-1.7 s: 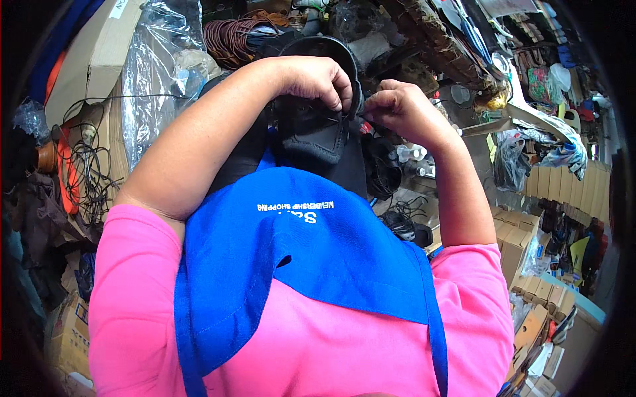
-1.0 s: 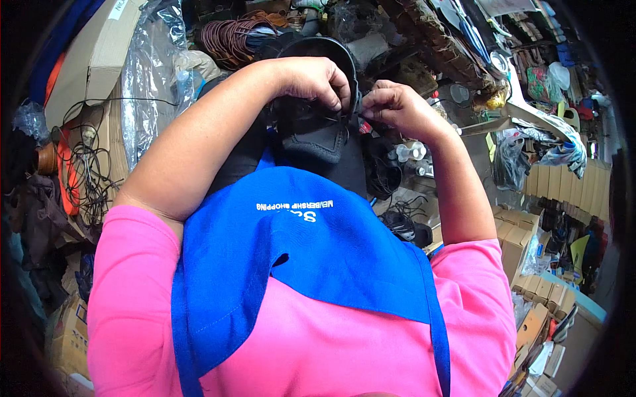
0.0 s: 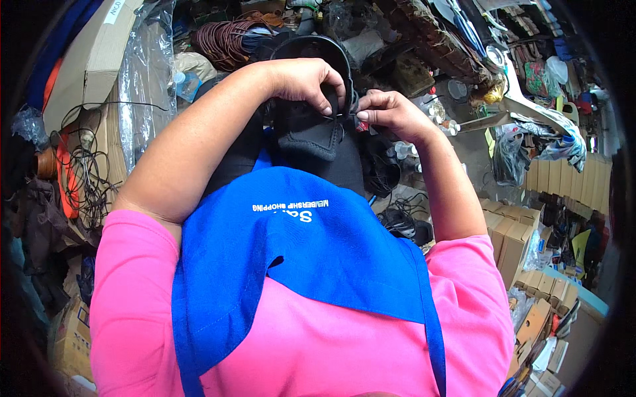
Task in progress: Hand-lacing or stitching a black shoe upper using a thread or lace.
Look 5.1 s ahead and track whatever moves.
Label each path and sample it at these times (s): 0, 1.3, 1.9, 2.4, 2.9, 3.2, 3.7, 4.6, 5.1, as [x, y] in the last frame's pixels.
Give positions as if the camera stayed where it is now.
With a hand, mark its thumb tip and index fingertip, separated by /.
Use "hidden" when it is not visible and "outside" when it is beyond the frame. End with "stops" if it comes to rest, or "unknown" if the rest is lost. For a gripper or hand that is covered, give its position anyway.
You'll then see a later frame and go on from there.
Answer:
black leather shoe upper: [312, 101] [289, 95] stops
thin black thread with needles: [338, 116] [273, 94] [281, 109] [297, 112] [298, 111] [301, 111] [300, 115] [295, 120] [298, 115]
left hand: [326, 116]/[337, 106] [59, 88]/[63, 62] [264, 122]/[269, 112] [276, 116]/[285, 107] [278, 117]/[287, 109] [284, 117]/[290, 111] [286, 128]/[288, 119] [285, 138]/[281, 131] [282, 130]/[284, 123]
right hand: [359, 118]/[353, 114] [337, 121]/[317, 113] [339, 114]/[333, 96] [335, 104]/[335, 95] [334, 105]/[337, 96] [335, 106]/[338, 96] [334, 112]/[328, 105] stops

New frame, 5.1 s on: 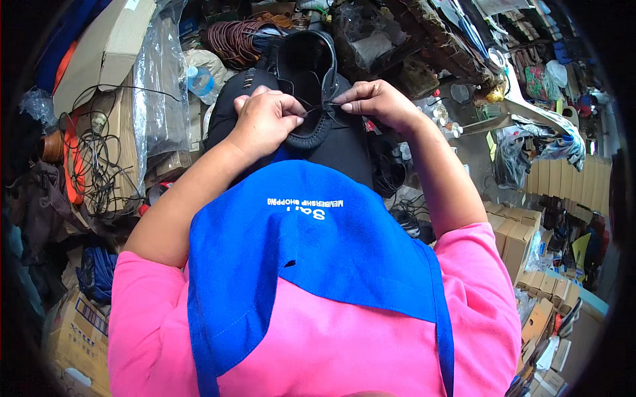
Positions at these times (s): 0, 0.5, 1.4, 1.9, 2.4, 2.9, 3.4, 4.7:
right hand: [344, 111]/[335, 102] [344, 107]/[334, 101] [345, 108]/[334, 103] [345, 110]/[335, 104] [344, 111]/[335, 104] [357, 107]/[343, 93] [348, 109]/[347, 96] [345, 110]/[333, 103]

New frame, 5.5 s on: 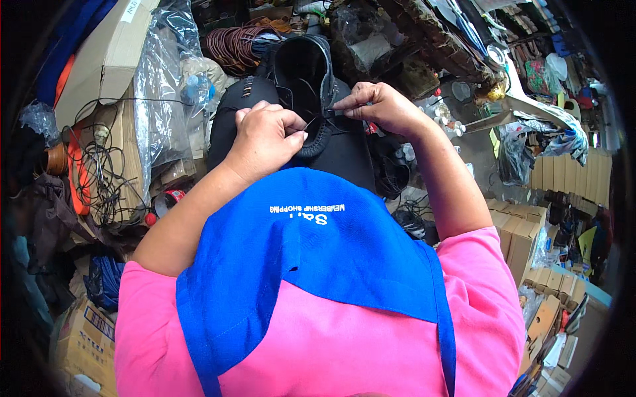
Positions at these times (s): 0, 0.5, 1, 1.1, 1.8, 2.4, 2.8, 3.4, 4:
thin black thread with needles: [310, 121] [318, 111] [328, 108] [328, 108] [329, 108] [331, 105] [328, 106] [323, 108] [311, 114]
left hand: [299, 134]/[299, 128] [294, 117]/[303, 111] [290, 116]/[296, 109] [287, 115]/[295, 109] [303, 115]/[299, 109] [313, 91]/[310, 86] [296, 127]/[298, 114] [316, 117]/[309, 106] [298, 115]/[301, 110]
right hand: [348, 117]/[335, 109] [344, 115]/[331, 108] [344, 114]/[330, 101] [344, 114]/[331, 102] [342, 114]/[330, 103] [344, 113]/[332, 103] [343, 112]/[332, 101] [339, 113]/[332, 101] [327, 112]/[333, 105]

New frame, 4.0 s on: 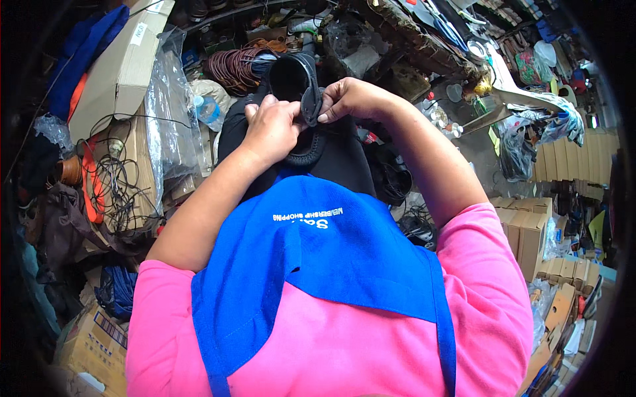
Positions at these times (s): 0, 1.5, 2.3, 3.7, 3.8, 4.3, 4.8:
thin black thread with needles: [309, 124] [297, 108] [297, 121] [328, 116] [328, 116] [325, 118] [317, 116]
left hand: [298, 126]/[300, 121] [269, 139]/[280, 132] [217, 146]/[212, 143] [311, 119]/[312, 107] [311, 118]/[313, 109] [310, 119]/[319, 111] [309, 119]/[318, 115]
right hand: [324, 121]/[329, 114] [362, 111]/[351, 108] [387, 135]/[394, 132] [338, 117]/[335, 112] [336, 119]/[333, 113] [341, 128]/[334, 119] [339, 122]/[334, 120]

